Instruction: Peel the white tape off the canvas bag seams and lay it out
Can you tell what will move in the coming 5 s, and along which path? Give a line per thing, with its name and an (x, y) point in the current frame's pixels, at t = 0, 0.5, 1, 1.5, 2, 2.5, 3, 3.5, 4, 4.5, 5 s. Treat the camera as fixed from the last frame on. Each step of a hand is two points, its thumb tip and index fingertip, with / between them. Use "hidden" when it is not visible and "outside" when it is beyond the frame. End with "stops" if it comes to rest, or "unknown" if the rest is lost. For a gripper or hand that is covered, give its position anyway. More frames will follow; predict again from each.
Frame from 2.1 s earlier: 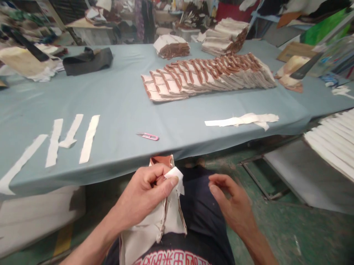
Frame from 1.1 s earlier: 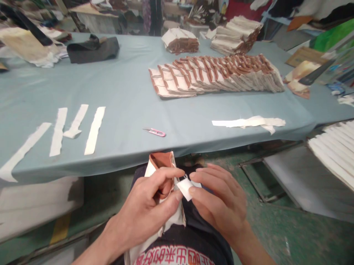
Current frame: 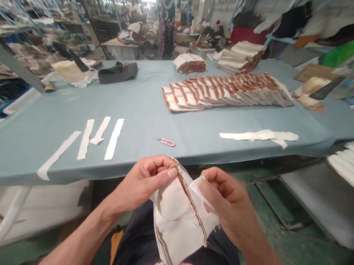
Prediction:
cream canvas bag with brown lining: (178, 215) (179, 219) (172, 220) (173, 220) (172, 226) (172, 223) (171, 222) (169, 226) (173, 241) (171, 225) (172, 224)
short white tape strip: (202, 197) (199, 214) (189, 211) (186, 210) (185, 209) (184, 211) (183, 215) (185, 209) (195, 233) (186, 222) (185, 222)
left hand: (180, 170)/(177, 179) (196, 191)/(198, 206) (186, 197)/(190, 204) (185, 195)/(189, 203) (189, 201)/(185, 204) (181, 195)/(183, 203) (177, 196)/(177, 207) (182, 191)/(185, 201) (186, 197)/(194, 211) (181, 192)/(181, 198) (174, 190)/(182, 195)
right hand: (197, 179)/(200, 192) (199, 195)/(200, 209) (190, 198)/(192, 209) (189, 198)/(193, 209) (189, 197)/(191, 208) (182, 195)/(189, 206) (180, 195)/(188, 207) (194, 186)/(193, 199) (191, 206)/(191, 198) (187, 196)/(202, 208) (191, 193)/(204, 201)

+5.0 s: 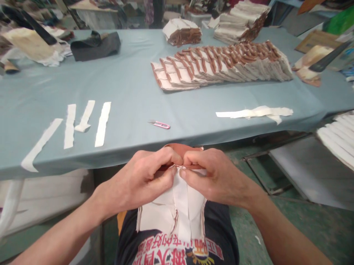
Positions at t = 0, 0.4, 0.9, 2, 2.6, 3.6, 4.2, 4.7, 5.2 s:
cream canvas bag with brown lining: (169, 202) (171, 201) (173, 201) (180, 197) (178, 195) (190, 194) (183, 195) (180, 189) (182, 201)
short white tape strip: (181, 199) (181, 203) (180, 206) (189, 208) (186, 211) (189, 214) (194, 206) (192, 199) (192, 210)
left hand: (168, 169)/(178, 174) (169, 180)/(180, 180) (168, 181)/(179, 181) (178, 179)/(185, 175) (185, 183)/(173, 184) (186, 180)/(179, 191) (202, 184)/(175, 187) (189, 171)/(175, 180) (192, 188)/(174, 196)
right hand: (186, 172)/(200, 177) (185, 181)/(194, 184) (189, 181)/(191, 185) (197, 183)/(197, 191) (196, 179)/(193, 190) (205, 181)/(201, 192) (196, 173)/(205, 187) (195, 171)/(203, 185) (202, 180)/(203, 194)

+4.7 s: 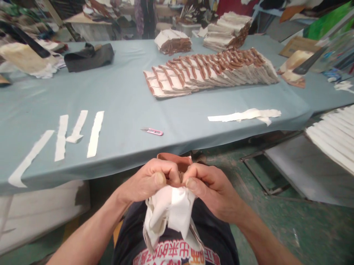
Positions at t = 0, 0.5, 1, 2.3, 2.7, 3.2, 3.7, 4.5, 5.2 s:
cream canvas bag with brown lining: (168, 200) (170, 213) (170, 214) (189, 207) (185, 208) (187, 212) (181, 206) (179, 201) (178, 208)
short white tape strip: (179, 210) (180, 222) (149, 223) hidden hidden hidden hidden hidden hidden
left hand: (172, 183)/(165, 190) (181, 198)/(162, 208) (154, 189)/(129, 204) (197, 174)/(190, 183) (179, 177)/(175, 186) (181, 179)/(176, 187) (181, 176)/(171, 190) (177, 176)/(177, 192) (178, 187)/(171, 200)
right hand: (184, 181)/(193, 194) (190, 190)/(192, 204) (197, 183)/(199, 189) (198, 171)/(201, 178) (196, 172)/(198, 180) (190, 176)/(198, 183) (186, 179)/(193, 179) (188, 175)/(188, 179) (185, 187)/(188, 191)

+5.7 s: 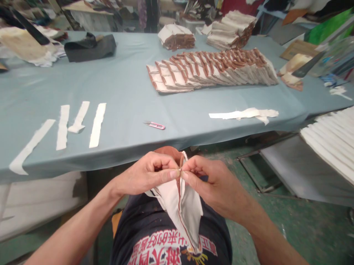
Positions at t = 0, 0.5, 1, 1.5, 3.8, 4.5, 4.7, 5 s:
cream canvas bag with brown lining: (177, 195) (172, 196) (168, 190) (163, 184) (110, 178) (132, 157) (138, 158) (138, 159)
long white backing strip: (97, 125) (97, 125) (97, 125) (97, 125) (93, 126) (110, 130) (116, 134) (119, 138)
left hand: (183, 174)/(172, 185) (182, 172)/(168, 184) (175, 165)/(171, 178) (165, 161)/(160, 174) (117, 178)/(114, 185) (117, 138)/(132, 137) (126, 137)/(137, 140) (119, 138)/(133, 138)
right hand: (184, 174)/(188, 183) (185, 169)/(185, 177) (174, 174)/(180, 176) (165, 171)/(170, 180) (100, 139)/(104, 144) (130, 131)/(139, 145) (135, 134)/(144, 147) (143, 137)/(151, 148)

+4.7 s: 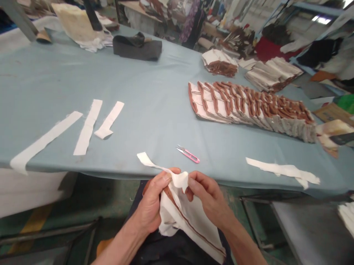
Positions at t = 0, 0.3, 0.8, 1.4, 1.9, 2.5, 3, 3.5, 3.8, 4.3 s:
cream canvas bag with brown lining: (185, 215) (178, 208) (176, 210) (171, 215) (178, 225) (203, 253) outside outside outside (161, 193)
long white backing strip: (163, 169) (163, 173) (175, 176) (187, 183) (208, 201) (232, 214) (236, 225) (224, 203) (208, 181) (175, 154)
short white tape strip: hidden hidden hidden hidden hidden hidden hidden hidden (240, 167) (289, 203)
left hand: (172, 175)/(178, 177) (161, 171)/(168, 166) (174, 180)/(174, 186) (190, 203)/(180, 220) (200, 218)/(190, 239) (224, 228)/(213, 224) (245, 241)/(224, 237) (222, 220)/(198, 219) (209, 198)/(186, 196) (162, 137)/(156, 143)
right hand: (188, 176)/(188, 192) (191, 179)/(194, 195) (197, 183)/(192, 202) (186, 185)/(185, 195) (209, 201)/(208, 214) (221, 215)/(231, 228) (224, 231)/(242, 242) (236, 194)/(235, 197) (254, 157)/(254, 166) (313, 182)/(318, 205)

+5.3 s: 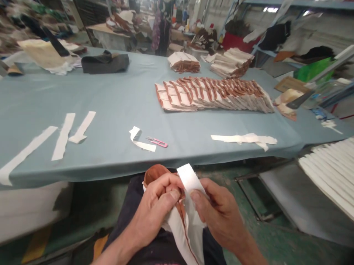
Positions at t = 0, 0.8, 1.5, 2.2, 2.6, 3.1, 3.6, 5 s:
cream canvas bag with brown lining: (177, 215) (174, 216) (165, 213) (150, 211) (170, 209) (169, 206) (170, 205) (169, 203)
short white tape strip: (191, 184) (184, 187) (180, 201) (167, 206) (182, 209) (179, 201) (184, 200) (179, 205)
left hand: (183, 191)/(183, 201) (183, 189)/(178, 204) (155, 193)/(153, 214) (147, 205)/(143, 223) (175, 190)/(172, 208) (178, 187)/(164, 208) (177, 186)/(162, 206) (168, 200)/(166, 207)
right hand: (190, 192)/(190, 205) (183, 193)/(182, 191) (183, 202)/(178, 206) (167, 206)/(169, 212) (185, 202)/(186, 213) (183, 195)/(183, 202) (181, 194)/(180, 199) (168, 197)/(178, 199)

